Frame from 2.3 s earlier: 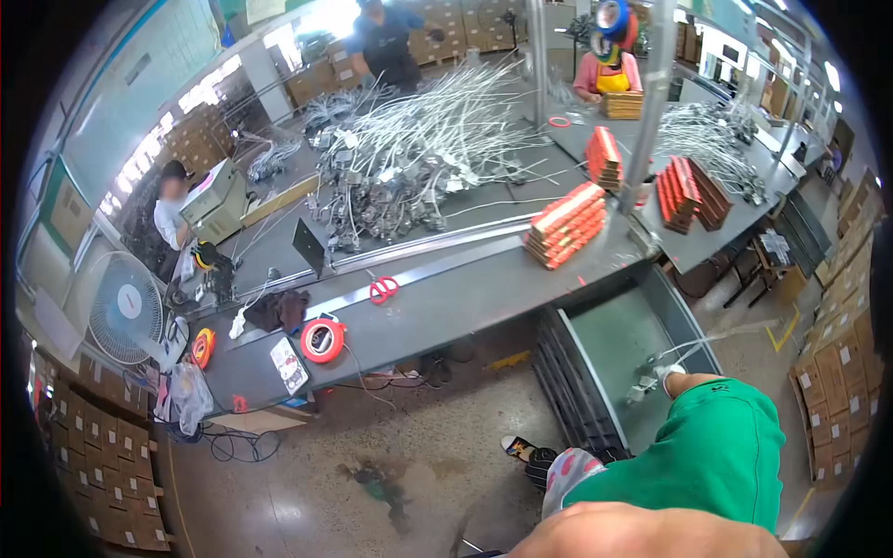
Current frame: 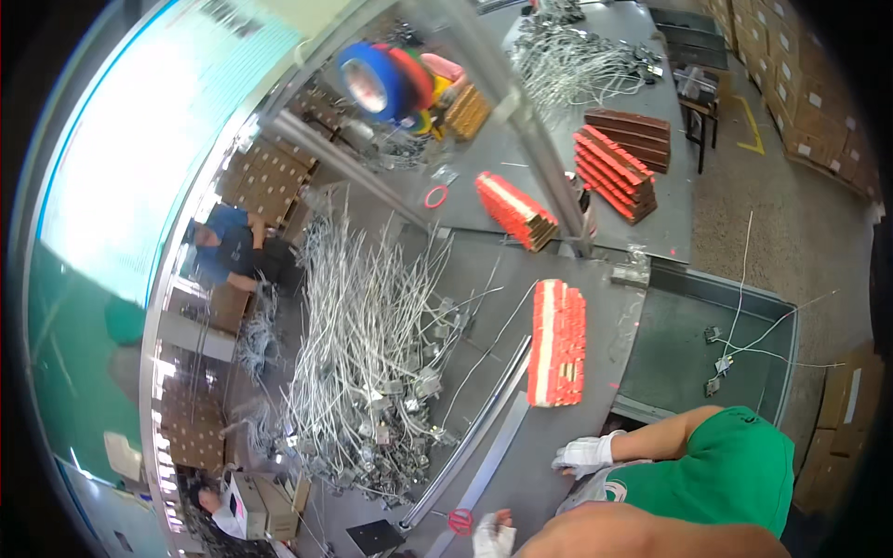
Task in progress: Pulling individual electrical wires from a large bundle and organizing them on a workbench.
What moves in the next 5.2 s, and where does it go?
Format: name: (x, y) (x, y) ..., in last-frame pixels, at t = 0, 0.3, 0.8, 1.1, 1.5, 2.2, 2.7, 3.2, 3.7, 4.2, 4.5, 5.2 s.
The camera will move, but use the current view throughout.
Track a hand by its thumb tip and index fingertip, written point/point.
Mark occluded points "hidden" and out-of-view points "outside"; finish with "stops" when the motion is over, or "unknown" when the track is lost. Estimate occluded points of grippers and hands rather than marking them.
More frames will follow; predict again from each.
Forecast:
large bundle of white wires with metal connectors: (366, 356) (366, 356) (366, 356) (366, 356) (366, 356) (384, 390) (374, 387) (370, 386) (372, 377) stops
white wire with metal connector: hidden hidden hidden hidden hidden hidden hidden hidden (360, 483) (414, 506) (442, 508) (466, 490)
white wire with metal connector: hidden hidden hidden hidden hidden hidden hidden hidden hidden hidden (454, 483) (477, 427)
left hand: (508, 522)/(498, 510) (470, 489)/(467, 483) (450, 525)/(443, 516) outside/(449, 553) (387, 528)/(375, 520) (315, 449)/(298, 450) (336, 453)/(306, 453) (340, 470)/(320, 466) (389, 514)/(396, 506) outside (467, 555)/(475, 538) outside
right hand: (565, 475)/(556, 468) (562, 470)/(551, 466) (563, 457)/(558, 452) (438, 475)/(429, 473) (302, 449)/(275, 454) (305, 393)/(309, 377) (329, 378)/(325, 371) (319, 378)/(313, 371) (397, 460)/(403, 460) (407, 520)/(408, 523) (418, 488)/(425, 487) (442, 381)/(437, 382)

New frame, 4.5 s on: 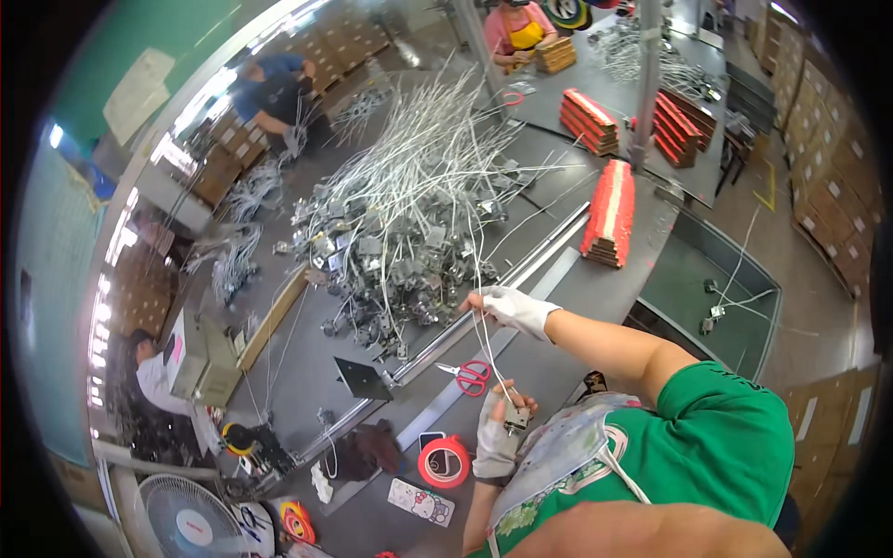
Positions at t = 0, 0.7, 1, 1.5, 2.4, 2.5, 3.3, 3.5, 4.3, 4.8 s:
white wire with metal connector: (486, 332) (507, 326) (542, 314) (589, 282) (625, 302) (621, 315) (625, 295) (627, 305) (628, 312) (631, 294)
white wire with metal connector: (477, 332) (512, 282) stops
left hand: (502, 402)/(509, 385) (506, 447)/(499, 437) (517, 424)/(517, 410) (560, 380)/(565, 370) (627, 303)/(630, 290) (627, 305)/(629, 293) (632, 302)/(630, 292) (635, 295)/(636, 285) (637, 296)/(639, 285) (626, 290)/(630, 277)
right hand: (469, 298)/(464, 310) (503, 216)/(494, 219) (528, 191)/(523, 185) (620, 155)/(609, 156) (651, 241)/(651, 239) (627, 243)/(622, 245) (620, 238)/(618, 250) (638, 231)/(635, 237) (647, 275)/(651, 275) (649, 258)/(659, 258)

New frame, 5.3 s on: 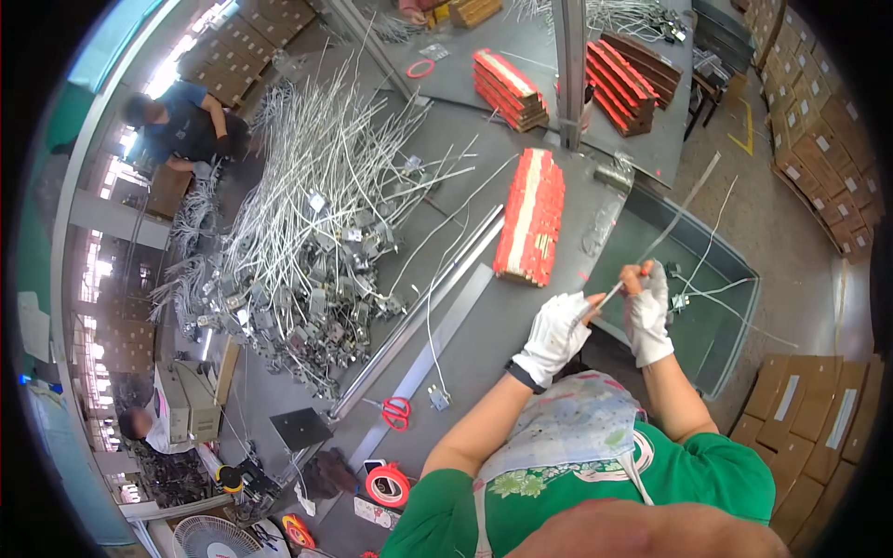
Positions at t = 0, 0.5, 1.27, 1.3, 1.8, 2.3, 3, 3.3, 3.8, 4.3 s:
white wire with metal connector: (621, 283) (689, 294) (689, 294) (689, 294) (689, 294) (689, 294) (689, 294) (689, 294) (689, 294) hidden
white wire with metal connector: (430, 300) (427, 312) (572, 289) (576, 288) (578, 286) (577, 285) (576, 296) (577, 290) (554, 300) (645, 281)
left hand: (585, 316)/(598, 296) (443, 380)/(431, 371) (539, 329)/(542, 314) (543, 328)/(547, 315) (548, 341)/(552, 328) (572, 299)/(573, 284) (573, 299)/(575, 292) (569, 302)/(580, 281) (543, 311)/(543, 301) (469, 300)/(440, 293)
right hand: (625, 273)/(640, 270) (613, 280)/(611, 277) (599, 252)/(586, 252) (606, 248)/(592, 250) (609, 213)/(600, 217) (599, 215)/(590, 218) (586, 283)/(580, 291) (585, 278)/(577, 280) (563, 290)/(561, 287) (671, 259)/(671, 256)

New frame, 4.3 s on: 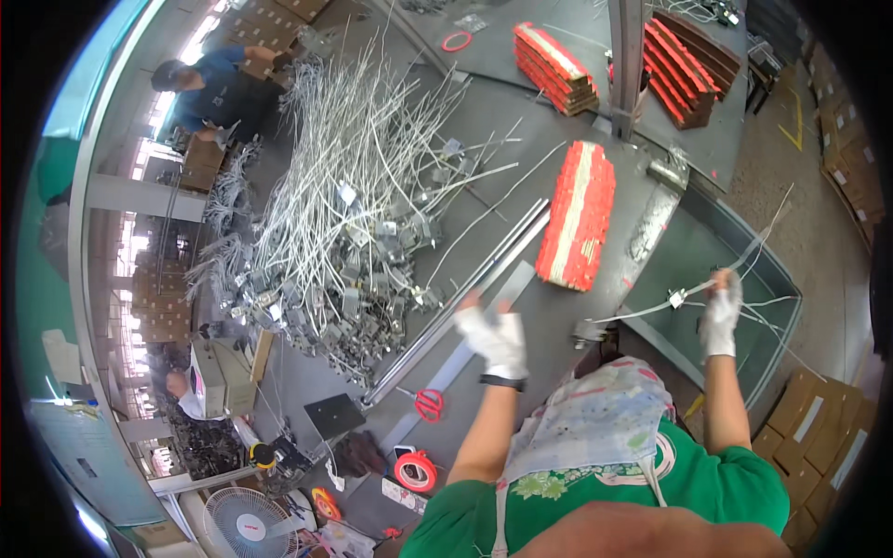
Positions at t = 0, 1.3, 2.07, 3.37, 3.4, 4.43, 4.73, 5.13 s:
white wire with metal connector: (691, 292) (710, 340) (710, 340) (710, 340) (710, 340) (710, 340) hidden hidden
white wire with metal connector: hidden (597, 324) (608, 306) (612, 304) (610, 305) (730, 299) (735, 249) (735, 249)
white wire with metal connector: (481, 216) (481, 216) (481, 216) (481, 216) (481, 216) (481, 216) (478, 220) (503, 320)
left hand: (509, 300)/(480, 292) (528, 395)/(535, 377) (615, 305)/(617, 294) (613, 309)/(614, 293) (611, 310)/(611, 294) (456, 293)/(436, 292) (426, 299)/(407, 295) (459, 383)/(441, 369)
right hand: (720, 274)/(720, 269) (638, 236)/(626, 227) (605, 242)/(601, 245) (628, 290)/(641, 274) (628, 290)/(643, 275) (775, 272)/(779, 278) (684, 282)/(692, 277) (480, 343)/(486, 321)

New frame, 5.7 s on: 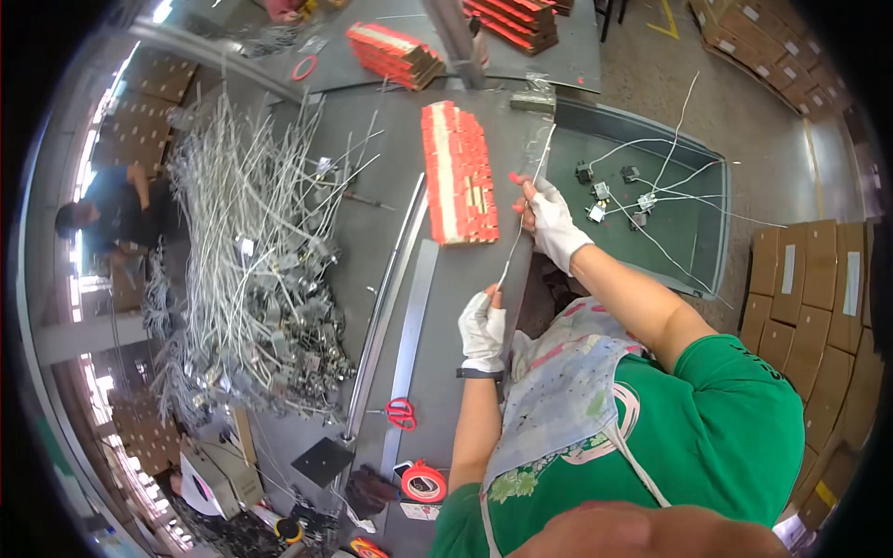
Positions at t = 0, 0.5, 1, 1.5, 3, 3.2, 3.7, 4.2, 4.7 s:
white wire with metal connector: (515, 247) (532, 221) (536, 235) (520, 242) hidden hidden hidden hidden hidden
white wire with metal connector: hidden hidden hidden hidden (426, 300) (466, 272) (527, 235) (530, 239) (535, 229)
left hand: (493, 294)/(493, 285) (524, 258)/(524, 243) (531, 256)/(529, 242) (499, 271)/(509, 262) (470, 372)/(455, 367) (477, 347)/(458, 332) (519, 260)/(518, 252) (527, 257)/(524, 254) (528, 253)/(528, 239)
right hand: (521, 183)/(513, 182) (541, 167)/(535, 173) (542, 218)/(544, 215) (528, 230)/(537, 209) (403, 273)/(399, 261) (461, 209)/(451, 211) (538, 177)/(528, 181) (537, 200)/(528, 204) (545, 226)/(541, 229)

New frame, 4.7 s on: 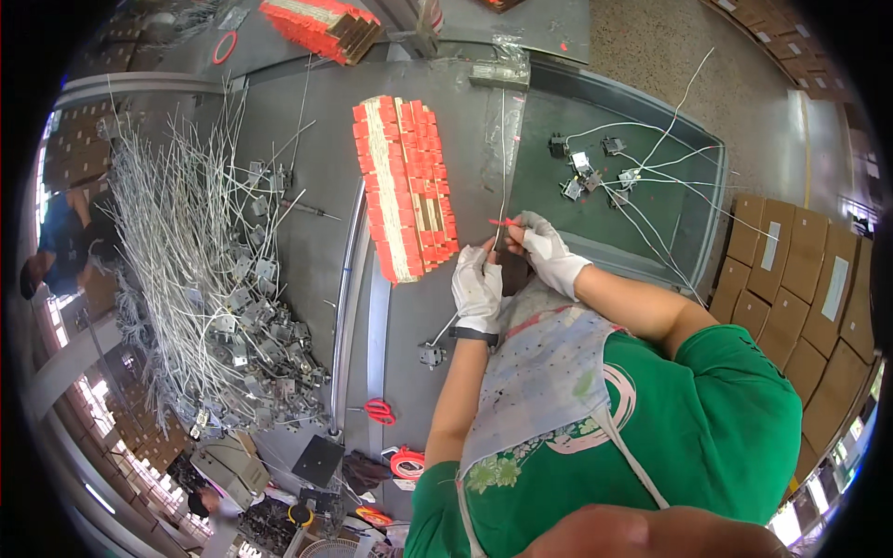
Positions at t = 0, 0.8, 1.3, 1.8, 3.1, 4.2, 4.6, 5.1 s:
white wire with metal connector: (500, 227) (483, 256) (466, 316) (598, 188) hidden hidden hidden hidden
white wire with metal connector: hidden hidden hidden hidden (361, 389) (462, 307) (496, 239) (503, 229)
left hand: (492, 257)/(492, 240) (478, 285)/(477, 266) (452, 339)/(453, 326) (366, 313)/(342, 304) (441, 471)/(429, 419) (467, 352)/(443, 334) (488, 275)/(486, 258) (498, 255)/(498, 241)
right hand: (511, 223)/(506, 223) (494, 241)/(498, 237) (470, 321)/(484, 290) (616, 167)/(623, 167) (353, 379)/(355, 361) (458, 253)/(449, 239) (495, 178)/(484, 178) (518, 215)/(515, 213)

